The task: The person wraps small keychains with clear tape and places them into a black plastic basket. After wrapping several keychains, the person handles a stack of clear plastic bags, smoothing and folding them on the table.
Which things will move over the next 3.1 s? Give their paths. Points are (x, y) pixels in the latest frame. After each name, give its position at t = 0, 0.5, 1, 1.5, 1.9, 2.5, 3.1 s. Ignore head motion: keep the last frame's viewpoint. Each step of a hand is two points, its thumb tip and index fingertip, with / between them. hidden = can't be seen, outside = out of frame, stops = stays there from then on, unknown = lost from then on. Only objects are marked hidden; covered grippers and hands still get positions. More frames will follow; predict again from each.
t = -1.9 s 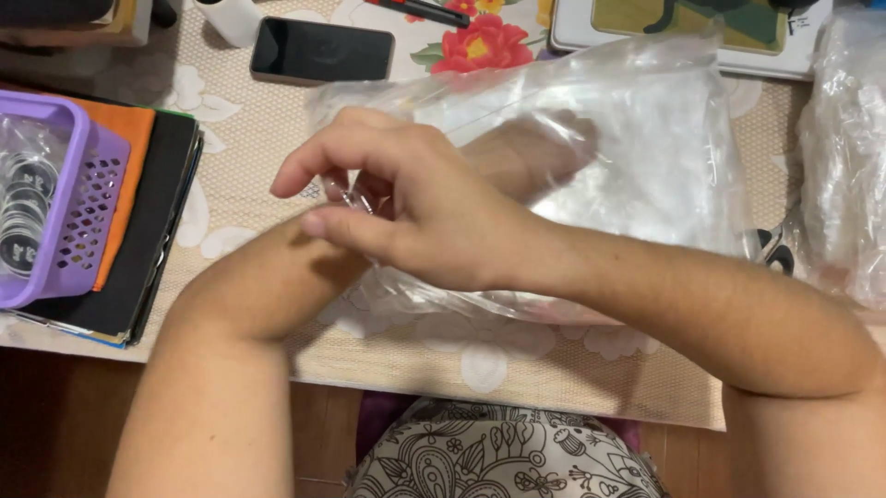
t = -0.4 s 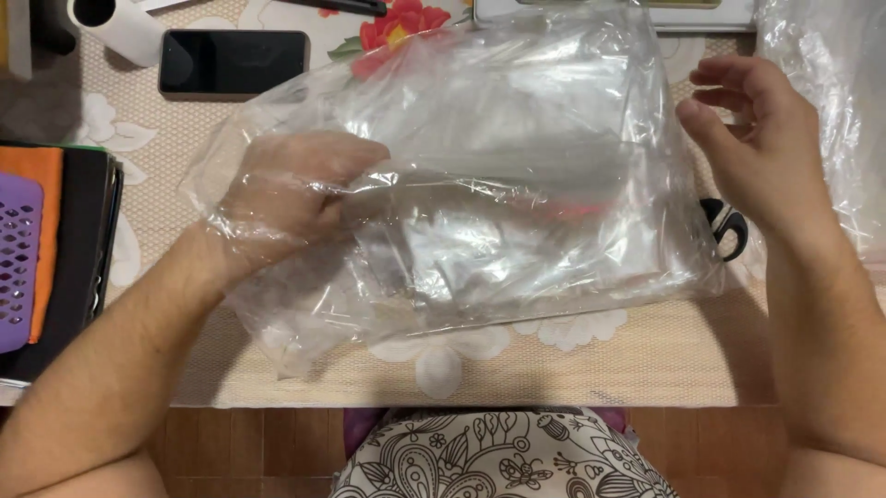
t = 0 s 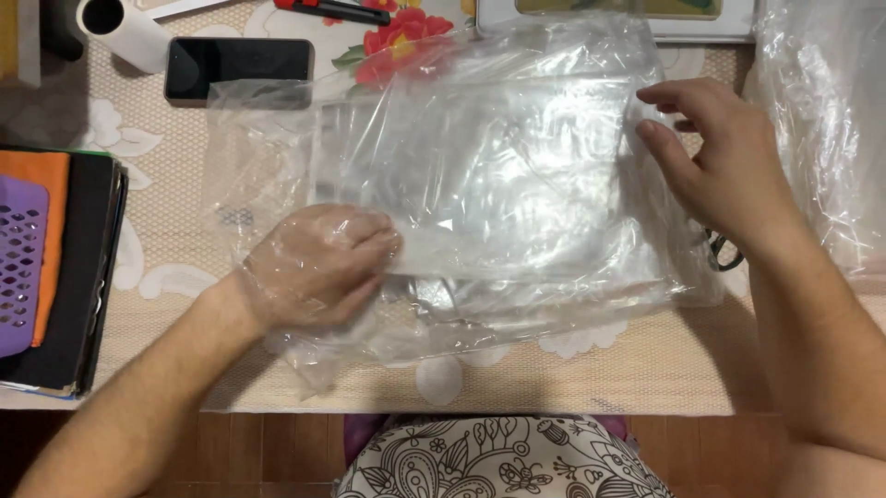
large clear plastic packaging bag: (471, 196) (467, 198) (478, 190) (473, 186) (475, 180) (461, 177) (465, 182)
stack of clear plastic bags: (471, 183) (468, 181) (478, 194) (466, 199) (460, 193) (435, 190) (402, 200)
left hand: (378, 273)/(394, 239) (515, 108)/(524, 53) (501, 111)/(492, 108) (477, 163)/(464, 136) (469, 155)/(460, 142) (425, 149)/(436, 133) (397, 131)/(433, 71)
right hand: (643, 122)/(642, 95) (661, 116)/(681, 81) (700, 122)/(717, 90) (686, 131)/(701, 99) (683, 125)/(707, 89) (683, 96)/(717, 61) (652, 78)/(683, 56)

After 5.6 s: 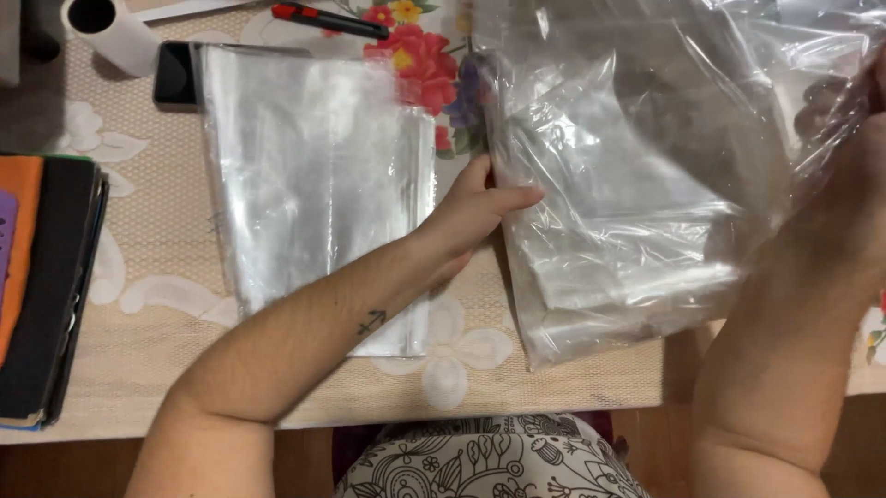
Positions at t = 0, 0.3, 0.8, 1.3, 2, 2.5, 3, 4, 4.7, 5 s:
large clear plastic packaging bag: (644, 187) (705, 159) (744, 148) (773, 145) stops
stack of clear plastic bags: (318, 194) (318, 194) (318, 194) (318, 194) (330, 175) (388, 193) (502, 210) (532, 203) (531, 201) (520, 203)
left hand: (557, 193)/(515, 160) (611, 114)/(605, 46) unknown

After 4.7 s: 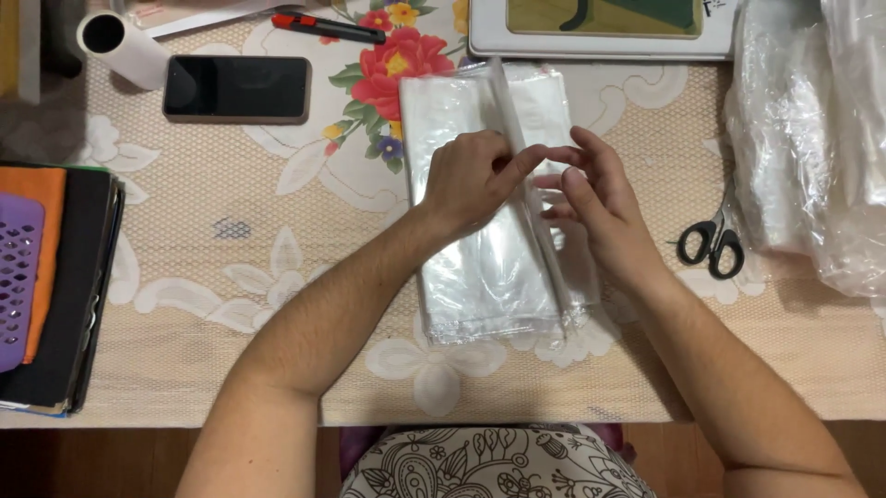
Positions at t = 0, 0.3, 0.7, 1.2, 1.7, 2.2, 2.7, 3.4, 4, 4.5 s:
stack of clear plastic bags: (498, 208) (495, 208) (413, 220) (396, 223) (403, 222) (406, 218) (405, 216) (400, 208) (389, 217) (414, 219)
left hand: (547, 145)/(498, 185) (523, 137)/(498, 166) (327, 186)/(324, 146) (264, 209)/(211, 142) (406, 188)/(404, 172) (346, 155)/(353, 113) (308, 127)/(317, 103) (257, 140)/(268, 132) (332, 145)/(327, 127) (272, 180)/(262, 158)
right hand: (570, 172)/(577, 131) (547, 194)/(534, 149) (467, 211)/(454, 164) (405, 272)/(408, 263) (416, 273)/(404, 263) (417, 225)/(407, 217) (350, 129)/(370, 85) (394, 96)/(397, 69) (467, 122)/(450, 126) (538, 122)/(539, 109)

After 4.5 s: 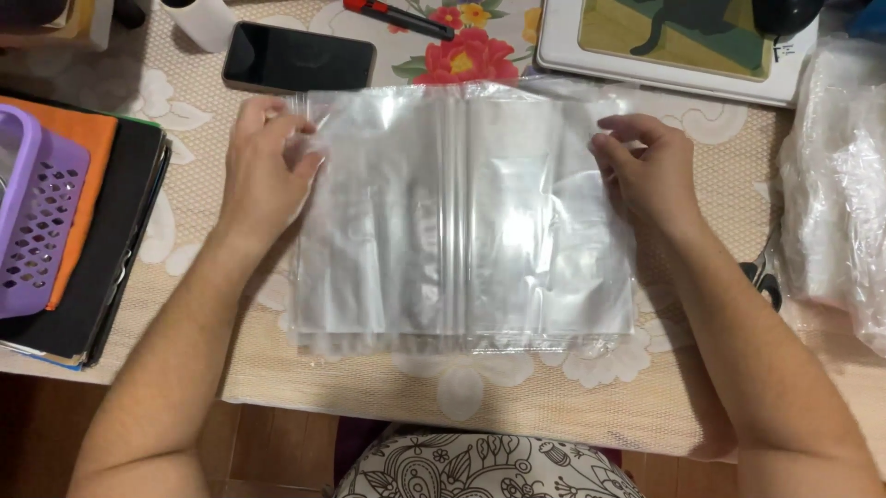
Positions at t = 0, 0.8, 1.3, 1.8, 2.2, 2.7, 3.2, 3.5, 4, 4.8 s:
stack of clear plastic bags: (461, 219) (465, 214) (461, 218) (462, 219) (463, 218) (466, 224) (484, 259) (484, 256) (485, 258) (501, 200)
left hand: (324, 160)/(319, 136) (589, 151)/(574, 161) (456, 142)/(462, 152) (291, 133)/(294, 146) (498, 107)/(481, 82) (528, 105)/(500, 81) (573, 159)/(548, 128) (565, 161)/(542, 127) (589, 161)/(547, 141) (599, 115)/(575, 76)
right hand: (595, 140)/(598, 127) (561, 178)/(617, 106) (570, 170)/(597, 128) (607, 178)/(626, 152) (579, 205)/(637, 147) (448, 373)/(441, 309) (454, 378)/(448, 340) (456, 390)/(448, 334) (465, 391)/(479, 313) (499, 323)/(512, 247)

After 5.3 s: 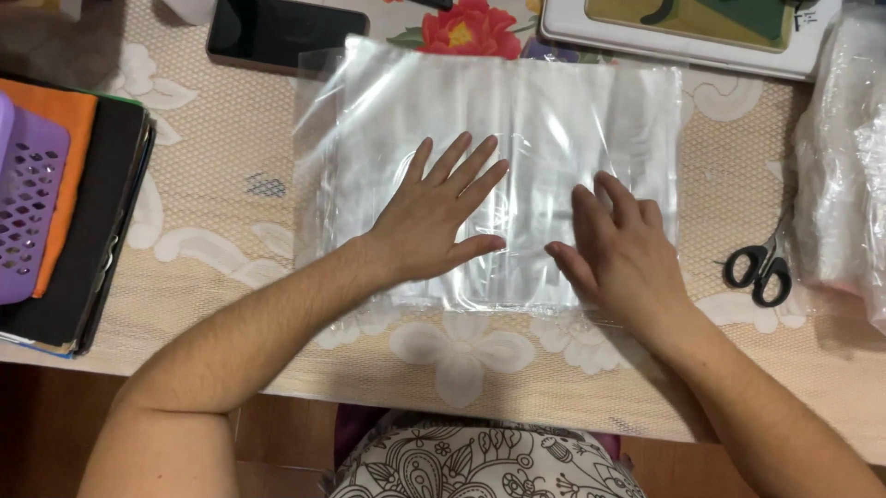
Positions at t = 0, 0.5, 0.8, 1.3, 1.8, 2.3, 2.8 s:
left hand: (508, 244)/(508, 164) (331, 134)/(284, 100) (337, 136)/(304, 100) (331, 135)/(319, 144) (338, 134)/(331, 127) (378, 136)/(343, 120) (356, 134)/(362, 126)
right hand: (552, 249)/(576, 194) (648, 210)/(704, 152) (634, 209)/(682, 162) (662, 204)/(699, 159) (700, 188)/(726, 156) (667, 188)/(704, 146) (658, 192)/(690, 147)

